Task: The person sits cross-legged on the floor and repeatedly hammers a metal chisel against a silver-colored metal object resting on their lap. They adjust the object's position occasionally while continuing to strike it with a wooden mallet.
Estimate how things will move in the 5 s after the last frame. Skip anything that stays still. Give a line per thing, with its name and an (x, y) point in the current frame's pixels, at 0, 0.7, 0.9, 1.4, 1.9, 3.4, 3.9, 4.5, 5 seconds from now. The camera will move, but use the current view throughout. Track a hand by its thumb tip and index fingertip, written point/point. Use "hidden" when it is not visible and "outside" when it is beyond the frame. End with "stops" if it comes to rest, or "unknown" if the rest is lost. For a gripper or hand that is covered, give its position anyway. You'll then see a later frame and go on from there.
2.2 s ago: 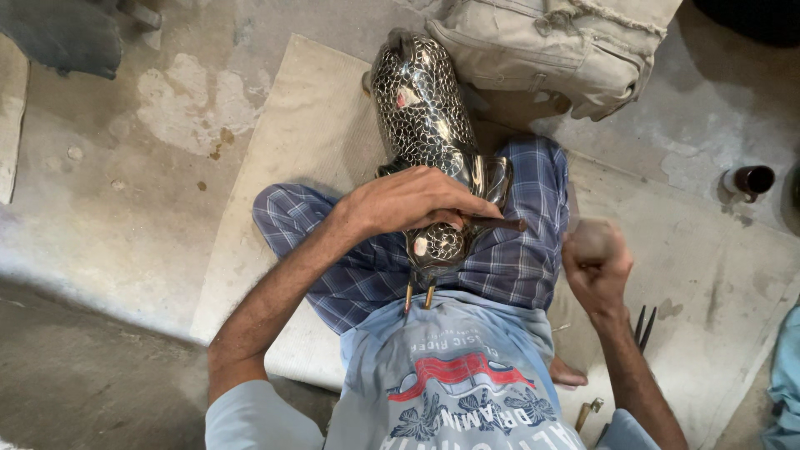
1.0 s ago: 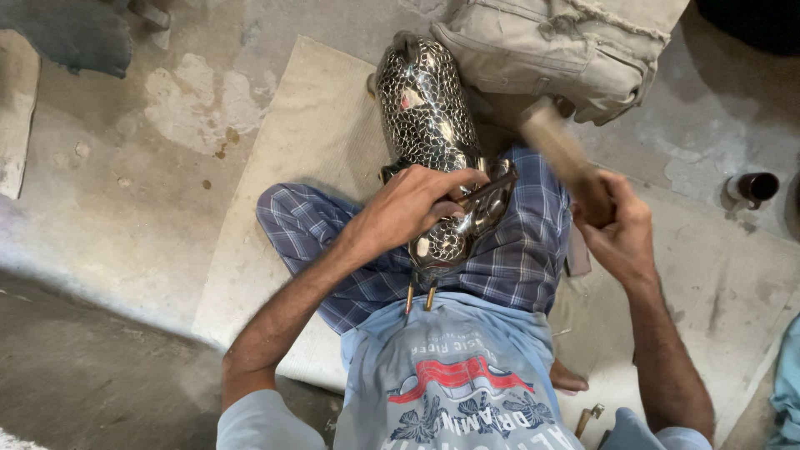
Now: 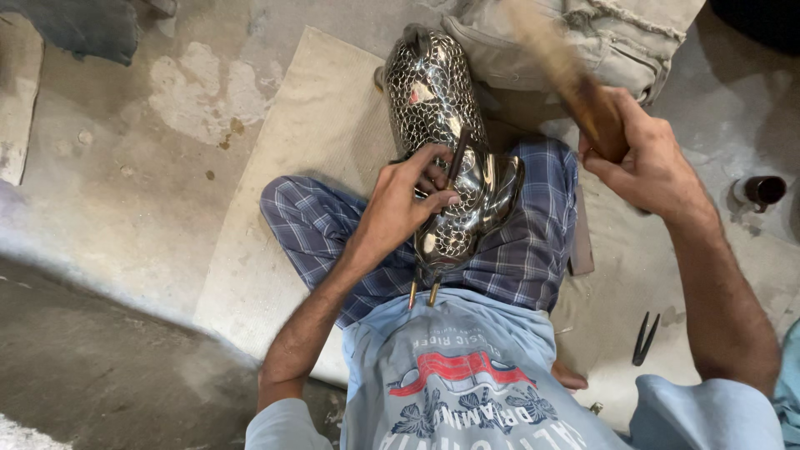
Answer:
thin metal chisel: (458, 159) (491, 190) (498, 194) (499, 227) (497, 224) (477, 177) (457, 166) (441, 157) (452, 159)
wooden mallet stick: (585, 103) (635, 191) (606, 214) (613, 252) (577, 261) (606, 152) (587, 99) (558, 123) (577, 139)
left hand: (460, 199)/(453, 157) (472, 214)/(496, 172) (467, 218)/(495, 181) (468, 229)/(502, 213) (467, 228)/(500, 209) (463, 205)/(474, 166) (457, 200)/(455, 162) (447, 194)/(438, 158) (453, 196)/(448, 149)
right hand: (584, 155)/(589, 93) (587, 226)/(613, 190) (588, 234)/(605, 214) (577, 238)/(593, 239) (565, 253)/(583, 245) (577, 205)/(601, 147) (582, 159)/(594, 80) (585, 149)/(539, 87) (605, 169)/(569, 109)

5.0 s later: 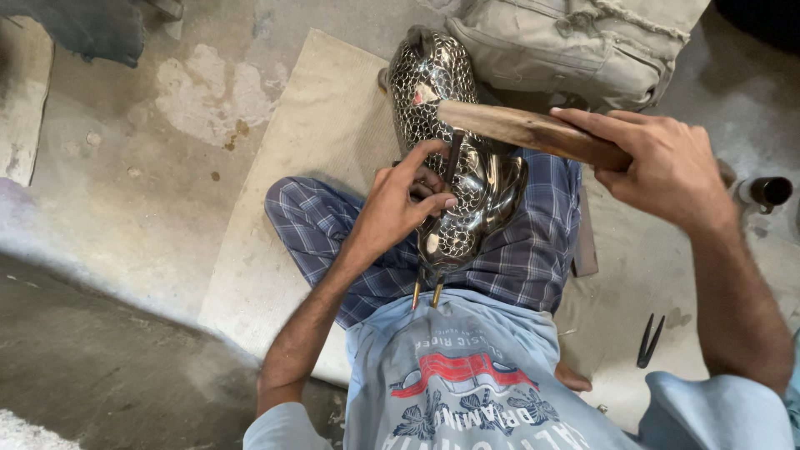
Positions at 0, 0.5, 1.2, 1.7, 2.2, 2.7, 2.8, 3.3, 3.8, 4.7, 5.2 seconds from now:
thin metal chisel: (452, 161) (491, 191) (497, 200) (499, 218) (493, 227) (488, 195) (479, 188) (456, 174) (447, 169) (471, 182) (476, 192)
wooden mallet stick: (578, 143) (574, 193) (569, 209) (584, 231) (619, 243) (606, 197) (575, 186) (573, 160) (575, 143) (571, 191) (571, 194)
left hand: (453, 198)/(448, 151) (468, 215)/(496, 172) (472, 221)/(504, 183) (470, 230)/(504, 202) (461, 230)/(501, 210) (458, 220)/(486, 182) (458, 217)/(477, 175) (448, 208)/(452, 165) (447, 206)/(443, 166) (459, 213)/(470, 168) (458, 220)/(477, 176)
right hand: (606, 172)/(570, 112) (586, 233)/(587, 176) (575, 248)/(590, 209) (576, 249)/(598, 227) (573, 239)/(589, 231) (576, 228)/(595, 201) (586, 219)/(598, 179) (585, 189)/(571, 136) (591, 171)/(559, 109) (587, 227)/(575, 171) (584, 227)/(584, 172)

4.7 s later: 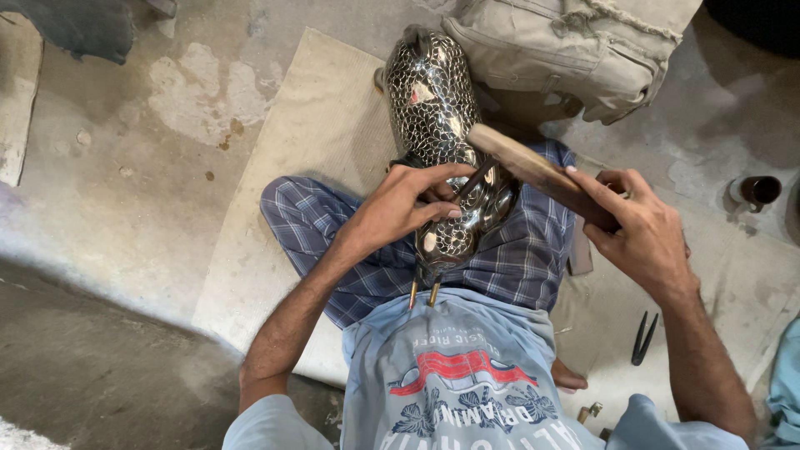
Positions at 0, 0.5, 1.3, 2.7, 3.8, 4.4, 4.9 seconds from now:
thin metal chisel: (472, 183) (477, 192) (482, 240) (499, 213) (497, 214) (486, 182) (464, 155)
wooden mallet stick: (571, 191) (571, 194) (615, 283) (568, 229) (578, 235) (626, 191) (579, 107)
left hand: (461, 213)/(472, 168) (460, 220)/(479, 176) (453, 240)/(490, 224) (468, 223)/(502, 199) (466, 221)/(502, 200) (465, 204)/(486, 166) (461, 191)/(462, 150)
right hand: (586, 227)/(575, 172) (584, 227)/(584, 173) (591, 240)/(592, 237) (574, 249)/(590, 232) (580, 240)/(597, 217) (594, 216)/(617, 194) (593, 148)/(585, 84)

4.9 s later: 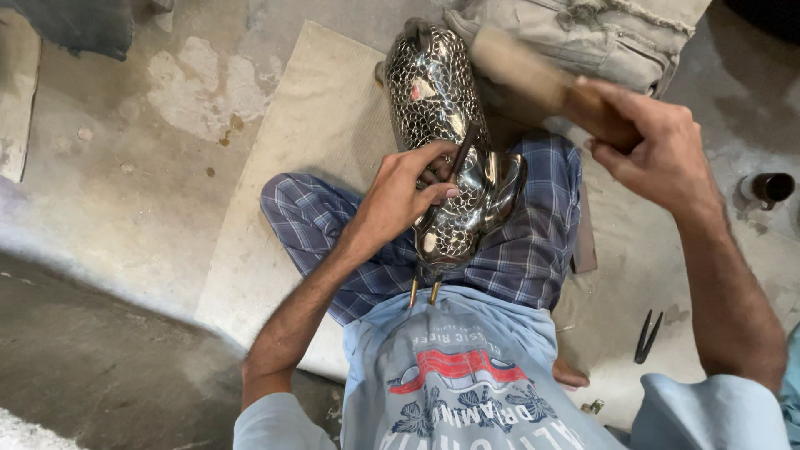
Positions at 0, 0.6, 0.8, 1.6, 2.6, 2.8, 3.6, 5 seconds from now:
engraved dark metal elephant statue: (445, 139) (445, 139) (445, 139) (445, 139) (448, 146) (440, 142) (459, 120) (566, 208)
thin metal chisel: (462, 153) (450, 148) (446, 147) (388, 132) hidden hidden hidden hidden
wooden mallet stick: (580, 104) (578, 111) (581, 115) (616, 114) (623, 252) (659, 234) stops
left hand: (459, 190)/(460, 148) (452, 185)/(452, 149) (450, 186)/(446, 148) (409, 159)/(395, 128) (450, 272)/(440, 251) (445, 266)/(439, 245) (460, 233)/(453, 222) (512, 250)/(477, 230)
right hand: (595, 144)/(586, 78) (597, 131)/(557, 83) (606, 138)/(556, 89) (609, 158)/(629, 100) (608, 246)/(659, 218) (760, 198)/outside (554, 404)/(526, 257) (611, 124)/(588, 88)

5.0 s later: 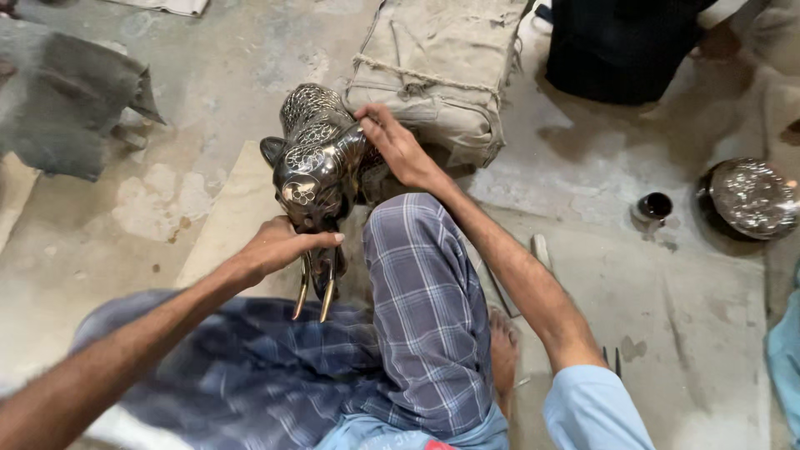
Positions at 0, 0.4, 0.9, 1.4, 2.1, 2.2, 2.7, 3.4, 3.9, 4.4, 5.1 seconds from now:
engraved dark metal elephant statue: (318, 153) (330, 138) (287, 125) (231, 113) (202, 80) stops
thin metal chisel: hidden hidden hidden (298, 255) (230, 156) (245, 142) (306, 107) (342, 117) (339, 115) (341, 112) (329, 102)
wooden mallet stick: (545, 273) (545, 273) (545, 273) (545, 273) (545, 273) (545, 273) (544, 269) (491, 145) (476, 85) (459, 51) (445, 4)
left hand: (337, 239)/(322, 240) (345, 235)/(327, 236) (345, 221)/(340, 221) (295, 255)/(283, 257) (224, 141)/(231, 137) (248, 137)/(244, 124) (308, 135)/(306, 89) (330, 144)/(353, 99) (327, 141)/(348, 98) (333, 142)/(345, 101) (329, 134)/(331, 93)
right hand: (370, 122)/(363, 112) (386, 90)/(373, 102) (370, 84)/(355, 104) (343, 106)/(336, 114) (475, 137)/(481, 109) (509, 170)/(517, 159) (533, 266)/(548, 275) (486, 174)/(489, 129) (488, 125)/(465, 58) (473, 99)/(450, 37) (462, 52)/outside

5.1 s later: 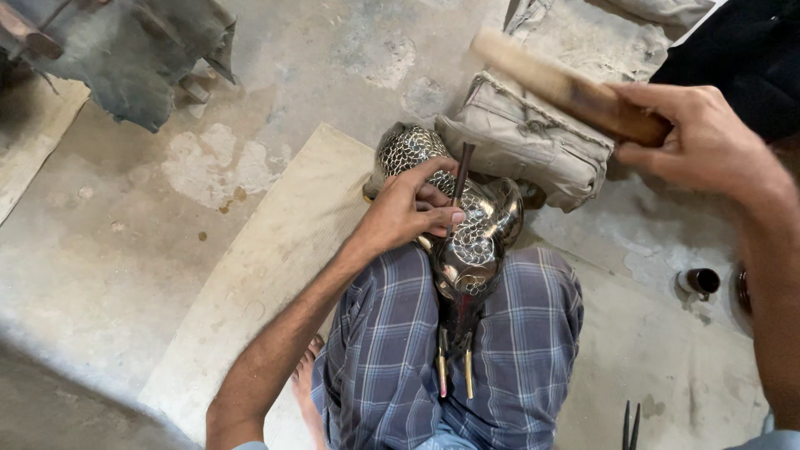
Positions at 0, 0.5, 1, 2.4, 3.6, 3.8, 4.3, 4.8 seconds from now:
engraved dark metal elephant statue: (452, 206) (452, 206) (452, 206) (452, 206) (452, 206) (452, 206) (452, 206) (466, 236)
thin metal chisel: (460, 181) (455, 183) (457, 184) (473, 188) (486, 238) (364, 150) (363, 229) (374, 223)
wooden mallet stick: (602, 106) (574, 137) (586, 138) (613, 158) (609, 244) (650, 246) (587, 343) (602, 352)
left hand: (460, 218)/(459, 169) (456, 217)/(451, 171) (455, 219)/(452, 170) (464, 224)/(473, 173) (462, 243)/(495, 220) (381, 175)/(371, 150) (388, 234)/(384, 232) (388, 225)/(388, 226)
right hand: (620, 161)/(603, 96) (610, 162)/(589, 106) (627, 177)/(605, 121) (633, 209)/(634, 141) (633, 248)/(650, 227) (624, 273)/(648, 254) (570, 322)/(592, 306) (529, 208)/(498, 195)

